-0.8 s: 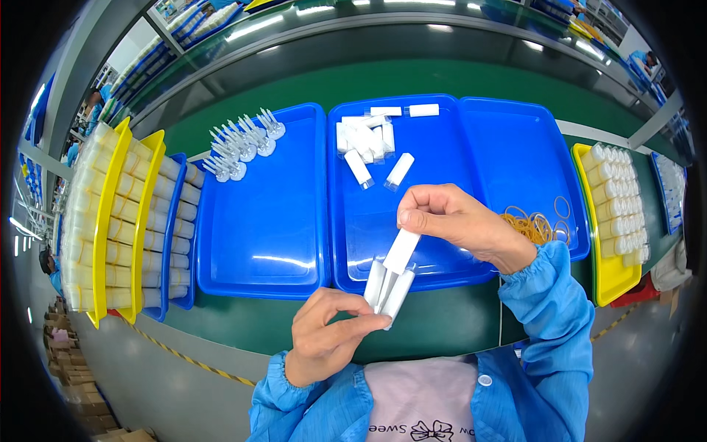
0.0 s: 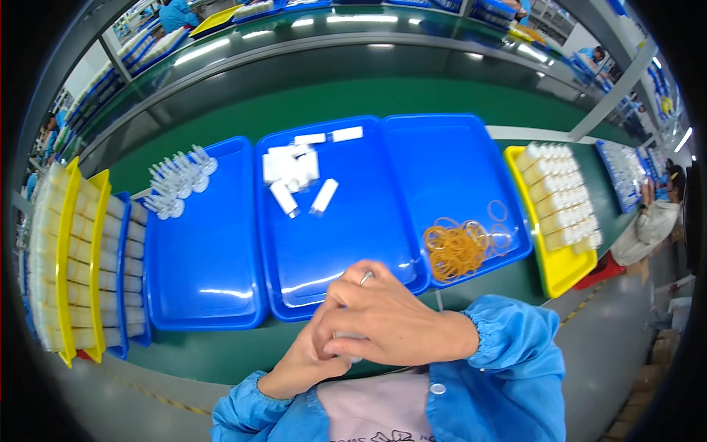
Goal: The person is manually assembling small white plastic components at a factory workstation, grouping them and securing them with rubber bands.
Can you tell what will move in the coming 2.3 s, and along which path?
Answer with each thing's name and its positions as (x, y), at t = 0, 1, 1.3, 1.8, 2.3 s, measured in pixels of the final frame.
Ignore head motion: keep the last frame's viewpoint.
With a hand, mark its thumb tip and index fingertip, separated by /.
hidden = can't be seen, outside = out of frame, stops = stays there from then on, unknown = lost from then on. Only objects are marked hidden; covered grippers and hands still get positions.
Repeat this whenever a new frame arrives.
bundle of white plastic components: (349, 345) (350, 343) (354, 322) (285, 316) (341, 343)
left hand: (350, 359)/(348, 297) (386, 362)/(374, 307) (369, 328)/(357, 315) (246, 294)/(276, 299) (367, 342)/(333, 277)
right hand: (336, 345)/(334, 335) (377, 323)/(368, 320) (335, 377)/(317, 355) (425, 373)/(381, 369) (348, 353)/(329, 329)

